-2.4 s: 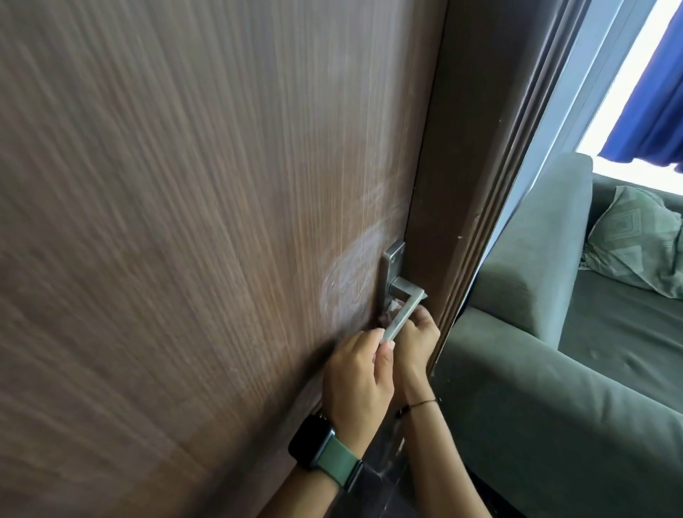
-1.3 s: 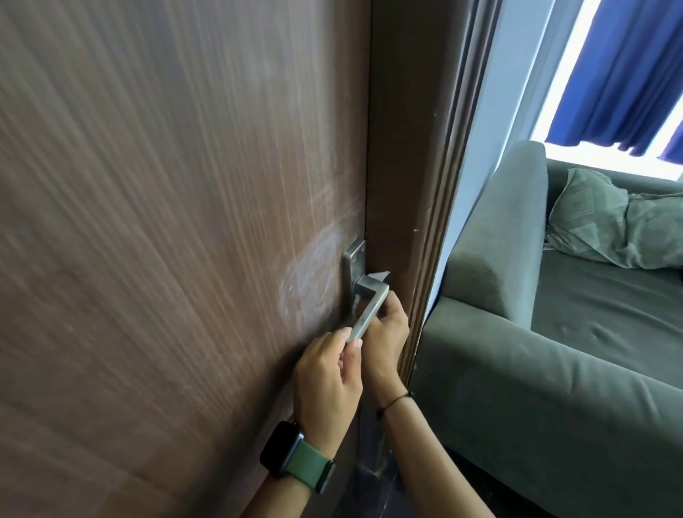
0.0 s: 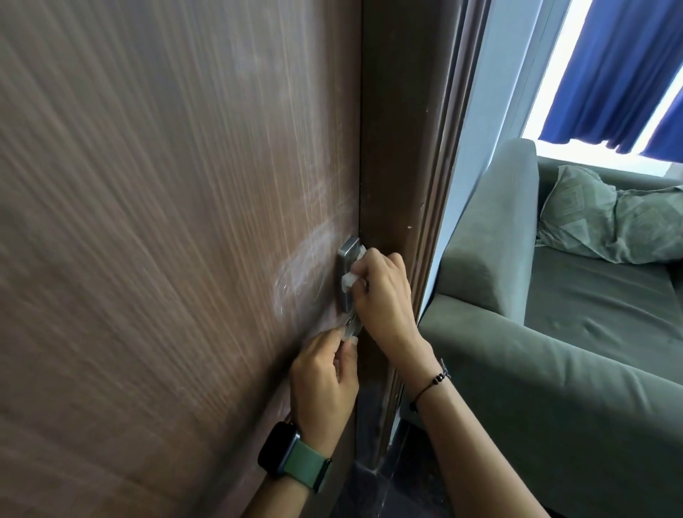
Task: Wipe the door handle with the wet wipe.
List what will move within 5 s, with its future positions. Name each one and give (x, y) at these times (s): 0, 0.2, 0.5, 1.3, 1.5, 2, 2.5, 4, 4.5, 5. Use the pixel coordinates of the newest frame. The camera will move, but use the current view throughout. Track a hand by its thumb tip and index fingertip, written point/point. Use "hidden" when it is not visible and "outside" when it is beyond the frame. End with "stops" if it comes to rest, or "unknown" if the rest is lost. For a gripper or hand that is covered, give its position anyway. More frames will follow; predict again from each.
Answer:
white wet wipe: (351, 274) (354, 273) (355, 242) (363, 275) (359, 283) (371, 273) (370, 318) (376, 312) (339, 298) (305, 243)
brown wooden door with metal lever handle: (181, 240) (181, 240) (181, 240) (181, 240) (181, 240) (181, 240) (181, 240) (248, 252) (183, 257) (124, 219)
left hand: (352, 340)/(355, 326) (353, 339)/(354, 327) (352, 339)/(355, 331) (354, 337)/(355, 327) (351, 336)/(354, 330) (352, 339)/(355, 332) (362, 351)/(355, 315) (363, 299)/(359, 328) (339, 279)/(331, 303) (310, 266)/(302, 286)
right hand: (359, 276)/(354, 272) (356, 280)/(354, 282) (364, 249)/(362, 250) (366, 264)/(365, 271) (359, 273)/(373, 286) (376, 269)/(376, 280) (361, 331)/(354, 339) (375, 312)/(370, 298) (339, 296)/(332, 284) (315, 241)/(301, 234)

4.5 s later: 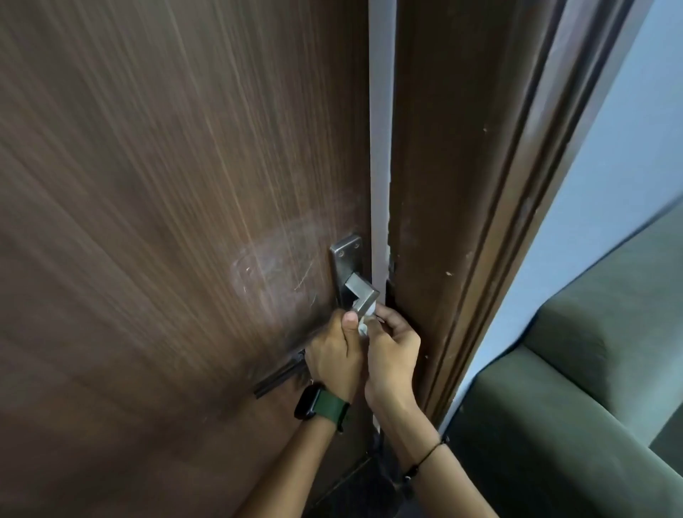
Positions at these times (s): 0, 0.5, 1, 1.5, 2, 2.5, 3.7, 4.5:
white wet wipe: (366, 319) (344, 251) (320, 236) (309, 221) (317, 216) (319, 207) (329, 212) (320, 211)
brown wooden door with metal lever handle: (187, 246) (161, 194) (161, 174) (135, 188) (170, 165) (197, 152) (188, 152) (202, 159)
left hand: (355, 305)/(354, 322) (340, 277)/(332, 293) (319, 260)/(313, 279) (298, 240)/(294, 257) (300, 245)/(296, 265) (302, 248)/(300, 263) (312, 256)/(308, 271) (316, 262)/(311, 280)
right hand: (366, 317)/(363, 302) (357, 251)/(342, 240) (327, 230)/(318, 241) (313, 212)/(310, 216) (311, 208)/(300, 210) (316, 207)/(310, 213) (332, 205)/(326, 215) (319, 207)/(317, 207)

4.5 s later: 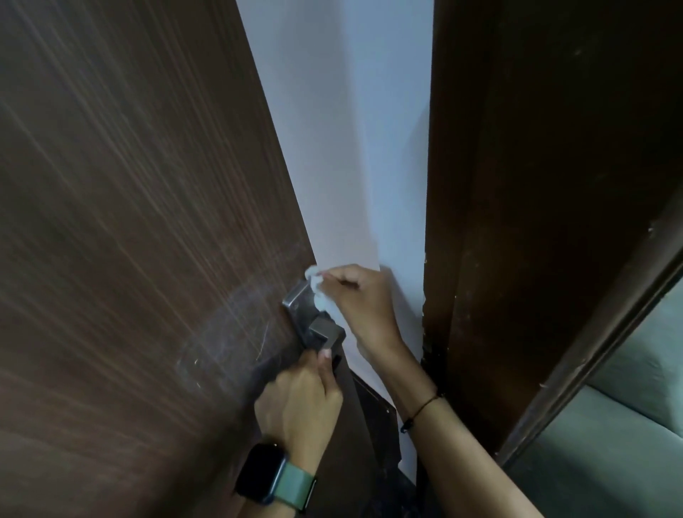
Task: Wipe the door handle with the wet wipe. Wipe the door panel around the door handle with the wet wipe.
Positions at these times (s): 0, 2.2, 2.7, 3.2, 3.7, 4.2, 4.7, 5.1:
white wet wipe: (317, 285) hidden hidden hidden (444, 347) (426, 342) (374, 399) (437, 351)

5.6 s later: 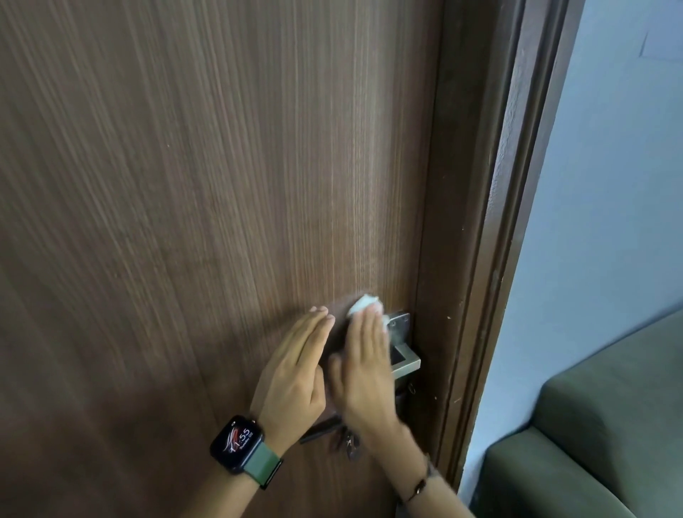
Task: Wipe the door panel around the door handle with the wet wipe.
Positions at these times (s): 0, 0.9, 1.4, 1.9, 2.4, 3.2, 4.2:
white wet wipe: (365, 305) (374, 292) (337, 335) (327, 328) (322, 309) (329, 346) (370, 333)
left hand: (312, 352)/(328, 315) (303, 364)/(323, 324) (302, 370)/(317, 328) (288, 371)/(303, 329) (292, 370)/(306, 331) (286, 382)/(302, 337) (293, 383)/(308, 340)
right hand: (339, 351)/(360, 313) (347, 330)/(372, 298) (321, 386)/(331, 349) (303, 372)/(322, 340) (301, 356)/(315, 322) (332, 364)/(332, 353) (380, 342)/(369, 333)

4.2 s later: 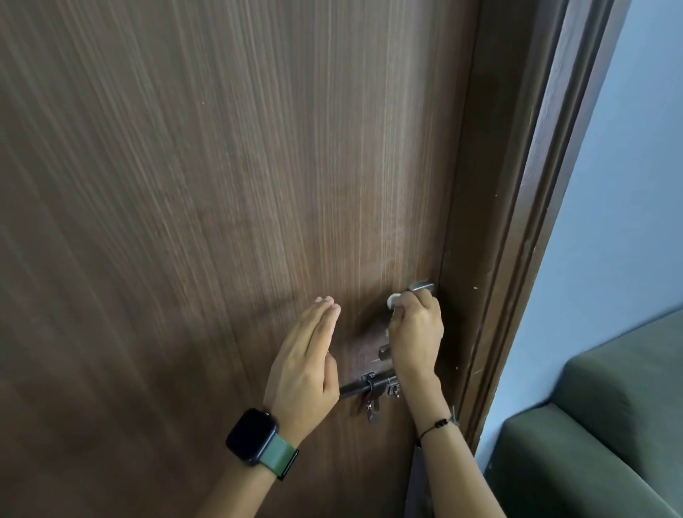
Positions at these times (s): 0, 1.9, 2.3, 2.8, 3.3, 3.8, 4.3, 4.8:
white wet wipe: (394, 302) (387, 319) (341, 348) (356, 350) (374, 358) (365, 374) (363, 369) (394, 359)
left hand: (321, 343)/(335, 305) (321, 362)/(333, 322) (318, 354)/(328, 322) (332, 371)/(341, 342) (322, 378)/(336, 346) (342, 385)/(354, 354) (340, 380)/(352, 347) (346, 382)/(360, 346)
right hand: (404, 311)/(393, 302) (353, 339)/(396, 319) (323, 358)/(352, 334) (330, 372)/(352, 354) (351, 366)/(377, 365) (362, 366)/(389, 373) (360, 362)/(387, 367) (399, 356)/(422, 344)

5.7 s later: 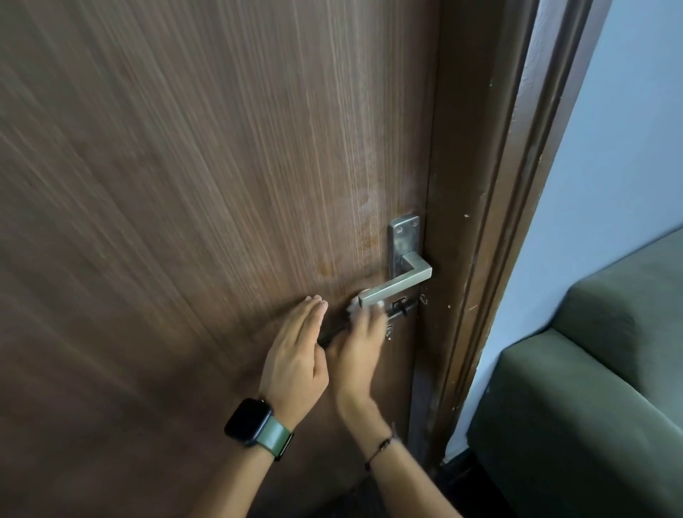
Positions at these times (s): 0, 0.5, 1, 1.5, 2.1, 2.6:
white wet wipe: (357, 305) (326, 239) (326, 213) (354, 212) (379, 210) (391, 203)
left hand: (309, 337)/(321, 302) (295, 299)/(308, 267) (288, 279)/(306, 243) (274, 298)/(297, 255) (271, 310)/(293, 269) (271, 307)/(294, 264)
right hand: (345, 327)/(359, 300) (299, 279)/(315, 245) (303, 255)/(324, 223) (348, 245)/(368, 209) (369, 245)/(397, 200) (378, 237)/(403, 193)

